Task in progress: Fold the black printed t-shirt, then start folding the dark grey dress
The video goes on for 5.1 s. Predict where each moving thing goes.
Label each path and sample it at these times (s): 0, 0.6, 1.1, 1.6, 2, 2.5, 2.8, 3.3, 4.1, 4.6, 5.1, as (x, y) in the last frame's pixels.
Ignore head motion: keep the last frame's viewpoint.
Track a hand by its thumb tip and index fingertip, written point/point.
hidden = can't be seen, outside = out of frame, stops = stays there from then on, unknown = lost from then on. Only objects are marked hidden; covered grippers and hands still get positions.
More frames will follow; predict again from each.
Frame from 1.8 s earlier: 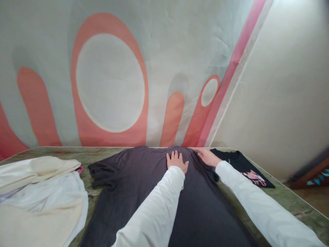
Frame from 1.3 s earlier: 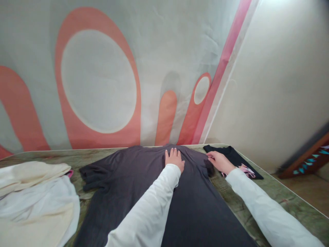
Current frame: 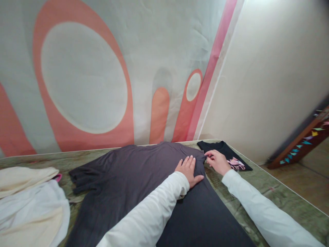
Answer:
dark grey t-shirt dress: (152, 193) (153, 194) (154, 194) (153, 192) (160, 195) (163, 197) (160, 195) (157, 196) (151, 199) (146, 201) (143, 205)
left hand: (204, 176)/(196, 160) (205, 179)/(197, 163) (203, 178)/(192, 160) (194, 168)/(185, 157) unknown
right hand: (208, 158)/(205, 157) (204, 159)/(205, 159) (205, 163)/(204, 158) (199, 151)/(199, 150) (188, 149)/(186, 146) (183, 151)/(182, 145) (183, 152)/(182, 146) (159, 154)/(160, 148) (160, 152)/(164, 146) stops

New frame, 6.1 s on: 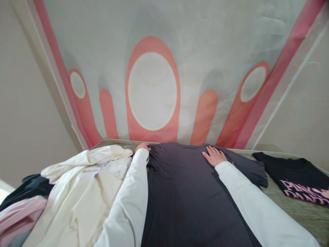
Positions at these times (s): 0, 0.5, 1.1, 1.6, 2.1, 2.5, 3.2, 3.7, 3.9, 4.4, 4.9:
dark grey t-shirt dress: (186, 196) (189, 202) (194, 210) (193, 211) (191, 205) (193, 205) (195, 209) (191, 209) (193, 207) (193, 203) (194, 204)

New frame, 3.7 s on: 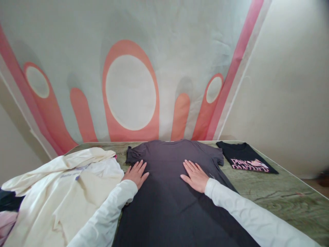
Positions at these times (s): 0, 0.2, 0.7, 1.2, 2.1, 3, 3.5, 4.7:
dark grey t-shirt dress: (171, 192) (173, 190) (174, 190) (175, 190) (176, 190) (178, 190) stops
left hand: (147, 173)/(146, 164) (146, 173)/(144, 163) (154, 179)/(151, 167) (153, 180)/(151, 167) (151, 180)/(147, 166) (178, 168)/(174, 156) (173, 158)/(168, 150) (145, 183)/(141, 172)
right hand: (182, 176)/(184, 164) (208, 177)/(206, 167) (221, 161)/(220, 157) (223, 159)/(223, 155) (220, 163)/(218, 159) (209, 173)/(205, 162) (203, 161)/(200, 153) (219, 180)/(218, 169)

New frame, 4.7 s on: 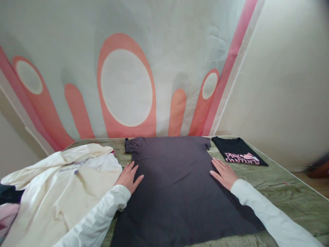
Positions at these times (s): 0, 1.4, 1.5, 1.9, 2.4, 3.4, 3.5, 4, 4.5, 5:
dark grey t-shirt dress: (174, 180) (174, 182) (174, 182) (174, 182) (174, 182) (174, 182) (174, 182) (173, 181) (173, 171) (172, 168)
left hand: (142, 176)/(138, 166) (138, 173)/(137, 170) (138, 174)/(136, 171) (147, 187)/(148, 176) (144, 180)/(143, 174) (142, 179)/(140, 170) (144, 182)/(142, 172) (149, 177)/(146, 163) (151, 156)/(147, 148) (150, 166)/(147, 156)
right hand: (212, 173)/(212, 162) (212, 183)/(211, 171) (215, 183)/(215, 173) (211, 186)/(206, 173) (211, 185)/(206, 178) (207, 203)/(200, 195) (209, 191)/(203, 184) (210, 176)/(205, 167) (203, 166)/(201, 157) (203, 176)/(198, 166)

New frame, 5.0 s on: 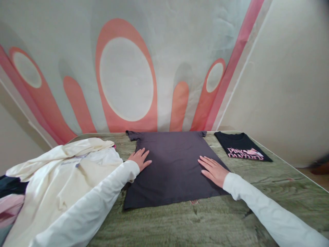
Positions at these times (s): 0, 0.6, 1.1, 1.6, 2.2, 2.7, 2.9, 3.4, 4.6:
left hand: (150, 161)/(148, 152) (144, 194)/(144, 185) (133, 199)/(136, 189) (130, 198)/(127, 180) (129, 192)/(131, 189) (126, 193)/(129, 187) (127, 192)/(126, 191) (123, 189)/(129, 182) (132, 197)/(131, 194)
right hand: (204, 172)/(199, 161) (201, 179)/(195, 169) (216, 185)/(210, 178) (231, 176)/(231, 170) (230, 175)/(230, 169) (230, 174)/(227, 171) (231, 173)/(228, 171) (230, 171)/(230, 171) (238, 185)/(237, 180)

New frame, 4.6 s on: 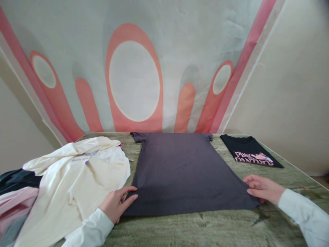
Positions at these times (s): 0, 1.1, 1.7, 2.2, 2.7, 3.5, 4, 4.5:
dark grey t-shirt dress: (181, 170) (181, 168) (182, 171) (181, 173) (181, 181) (181, 181) (177, 177) (182, 171)
left hand: (138, 195)/(137, 192) (137, 199)/(133, 204) (131, 211)/(132, 209) (123, 221)/(130, 220) (129, 227)/(133, 215) (140, 223)/(147, 192) unknown
right hand: (246, 190)/(245, 184) (248, 191)/(247, 192) (228, 213)/(223, 206) (228, 197)/(223, 193) (231, 212)/(222, 206) (196, 154)/(195, 154) (176, 136)/(177, 134) unknown

